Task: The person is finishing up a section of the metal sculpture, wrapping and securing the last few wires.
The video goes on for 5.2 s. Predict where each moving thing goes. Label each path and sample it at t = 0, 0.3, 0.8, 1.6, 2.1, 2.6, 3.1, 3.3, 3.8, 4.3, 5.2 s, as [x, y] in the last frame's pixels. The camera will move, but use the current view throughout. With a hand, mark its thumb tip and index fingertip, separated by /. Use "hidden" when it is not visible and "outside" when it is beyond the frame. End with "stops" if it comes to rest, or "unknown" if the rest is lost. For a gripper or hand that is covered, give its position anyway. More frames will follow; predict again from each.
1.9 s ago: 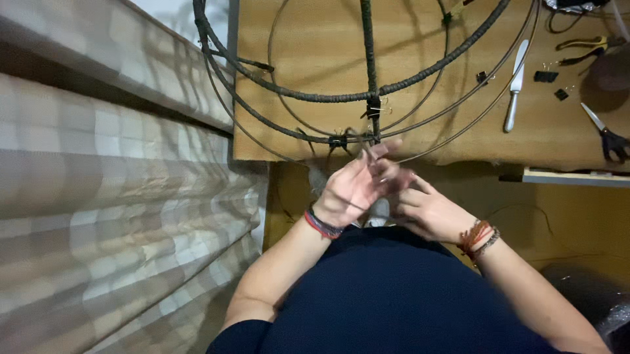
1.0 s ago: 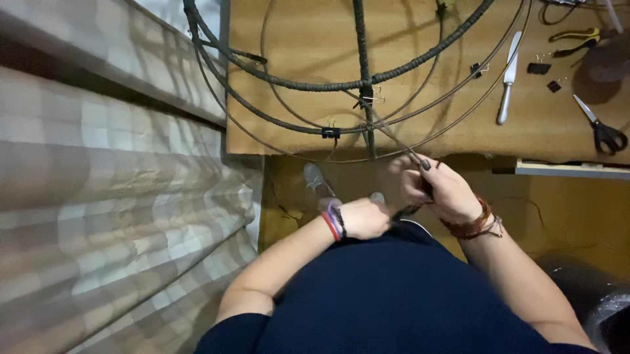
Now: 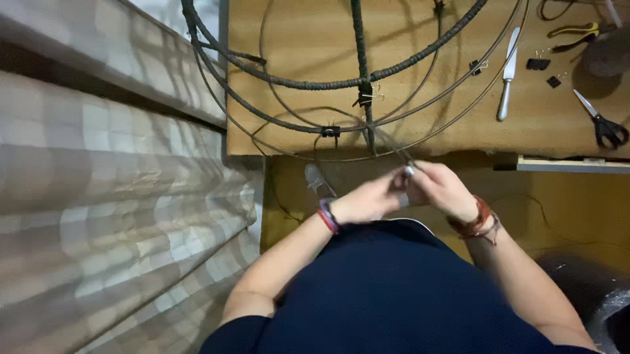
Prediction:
large black binder clip: [331, 131] [331, 131] [331, 131] [331, 131] [327, 127] [479, 92] [482, 65] stops
thin dark wrapping cord: [402, 157] [406, 175] [401, 177] [361, 169] [380, 188] [355, 160] [346, 162] [350, 140] [346, 93] [368, 147] [350, 161]
left hand: [396, 199]/[402, 191] [393, 202]/[396, 198] [388, 201]/[391, 198] [356, 159]/[374, 142] [335, 157]/[329, 145] [330, 151]/[332, 144] [337, 152]/[335, 154] [349, 130]/[352, 133] [362, 83]/[361, 82] [331, 134]/[348, 140] [343, 133]/[354, 146]
right hand: [408, 176]/[408, 190] [411, 188]/[397, 165] [407, 172]/[390, 156] [416, 191]/[427, 196] [335, 141]/[340, 132] [476, 106]/[480, 105] [483, 76]/[480, 82] [460, 113]/[467, 114] [337, 123]/[341, 126] [361, 168]/[351, 179] [434, 159]/[438, 137]

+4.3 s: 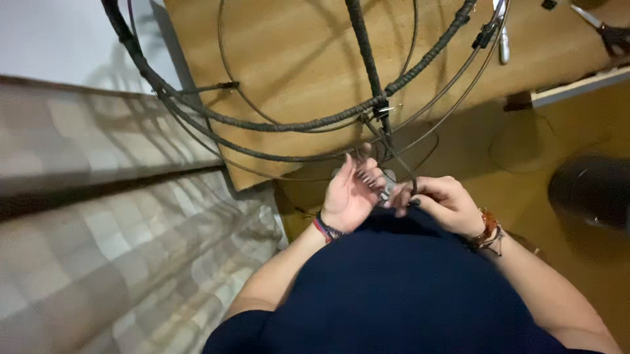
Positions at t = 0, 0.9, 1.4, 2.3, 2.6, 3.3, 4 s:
thin dark wrapping cord: [404, 167] [380, 177] [390, 192] [380, 179] [376, 192] [378, 190] [367, 168]
left hand: [352, 159]/[374, 160] [364, 153]/[379, 161] [364, 152]/[382, 169] [374, 165]/[378, 174] [374, 153]/[390, 154] [381, 153]/[386, 162] [377, 156]/[382, 165]
right hand: [411, 200]/[402, 211] [468, 148]/[468, 126] [417, 153]/[409, 135] [415, 170]/[407, 166] [423, 179]/[420, 167] [410, 171]/[404, 150] [395, 169]/[392, 162]

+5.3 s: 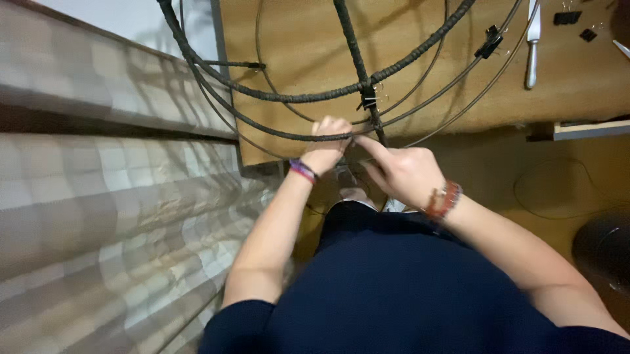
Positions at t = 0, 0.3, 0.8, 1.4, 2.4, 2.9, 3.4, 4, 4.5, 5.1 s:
thin dark wrapping cord: [351, 162] [341, 119] [388, 175] [364, 174] [361, 172] [389, 162] [389, 168] [370, 159] [360, 167] [380, 168]
left hand: [355, 133]/[350, 136] [351, 96]/[349, 93] [348, 146]/[350, 158] [348, 146]/[363, 149] [371, 143]/[365, 160] [367, 146]/[374, 151] [362, 148]/[369, 151] [366, 150]/[374, 153] [367, 150]/[377, 152] [355, 147]/[364, 161]
right hand: [371, 171]/[368, 147] [339, 143]/[343, 141] [396, 213]/[388, 218] [465, 166]/[470, 161] [374, 171]/[378, 155] [430, 196]/[434, 190] [423, 195]/[428, 192] [389, 178]/[392, 165] [380, 173]/[384, 168] [410, 188]/[416, 186]

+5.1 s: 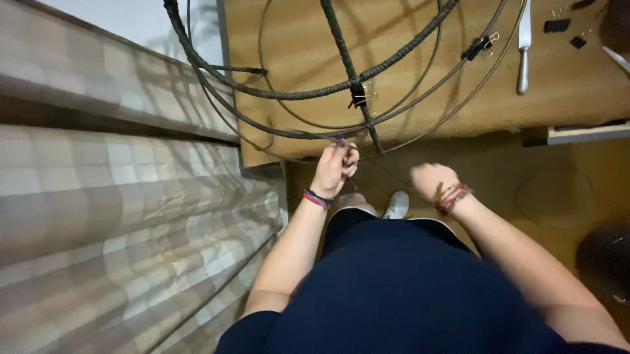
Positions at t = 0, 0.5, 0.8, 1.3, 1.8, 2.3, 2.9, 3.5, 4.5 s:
thin dark wrapping cord: [374, 164] [363, 156] [353, 155] [340, 128] [358, 132] [396, 150] [354, 153] [357, 139] [373, 156]
left hand: [349, 143]/[358, 157] [341, 148]/[351, 152] [353, 158]/[356, 163] [338, 118]/[337, 126] [343, 140]/[341, 117] [348, 141]/[361, 145] [367, 143]/[370, 145] stops
right hand: [405, 185]/[410, 183] [387, 177]/[397, 178] [378, 183]/[385, 167] [362, 164]/[361, 138] [352, 152]/[349, 148] [431, 180]/[417, 178] [372, 159]/[373, 156] [375, 167]/[387, 169] [418, 191]/[431, 191]

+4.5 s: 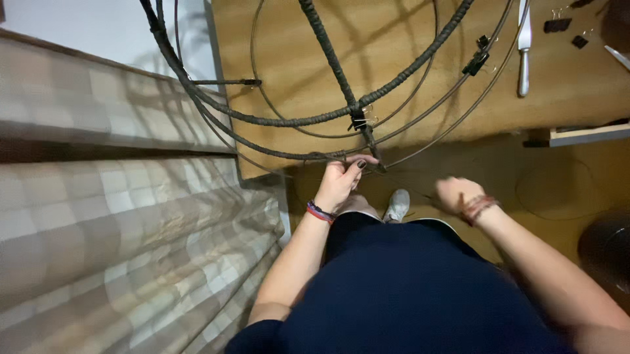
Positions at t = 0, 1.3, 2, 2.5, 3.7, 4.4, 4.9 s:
thin dark wrapping cord: [372, 170] [370, 176] [347, 163] [348, 167] [339, 144] [413, 192] [358, 156]
left hand: [364, 164]/[374, 163] [368, 167]/[376, 165] [347, 174]/[358, 182] [352, 181]/[360, 176] [340, 134]/[343, 128] [346, 163]/[356, 165] [347, 160]/[362, 164]
right hand: [419, 204]/[433, 202] [385, 187]/[384, 200] [371, 178]/[384, 168] [367, 179]/[376, 169] [346, 157]/[338, 161] [491, 176]/[487, 179] [400, 173]/[405, 144]

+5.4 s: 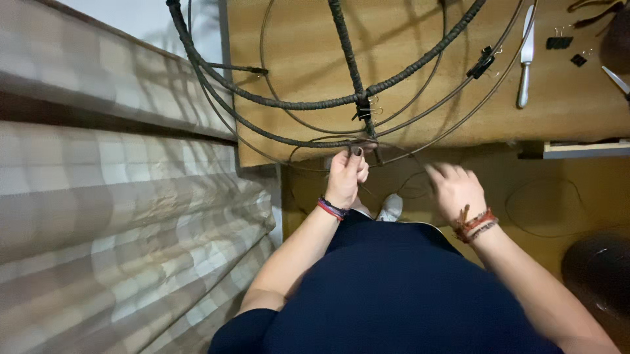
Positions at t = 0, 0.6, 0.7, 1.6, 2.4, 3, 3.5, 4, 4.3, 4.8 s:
thin dark wrapping cord: [389, 148] [382, 137] [399, 129] [368, 190] [383, 178] [355, 159] [354, 158] [352, 158] [353, 156] [348, 121]
left hand: [359, 151]/[357, 167] [361, 150]/[366, 161] [360, 150]/[360, 164] [362, 145]/[364, 166] [376, 156]/[372, 174] [381, 170]/[378, 165] [378, 167]/[375, 169] [374, 173]/[371, 169] [355, 164]/[366, 173] [349, 119]/[342, 122]
right hand: [433, 189]/[429, 180] [445, 195]/[444, 186] [420, 174]/[422, 149] [394, 156]/[405, 142] [409, 207]/[399, 197] [376, 166]/[371, 153] [383, 171]/[379, 155] [396, 170]/[389, 162] [458, 220]/[466, 225] [356, 164]/[363, 144]

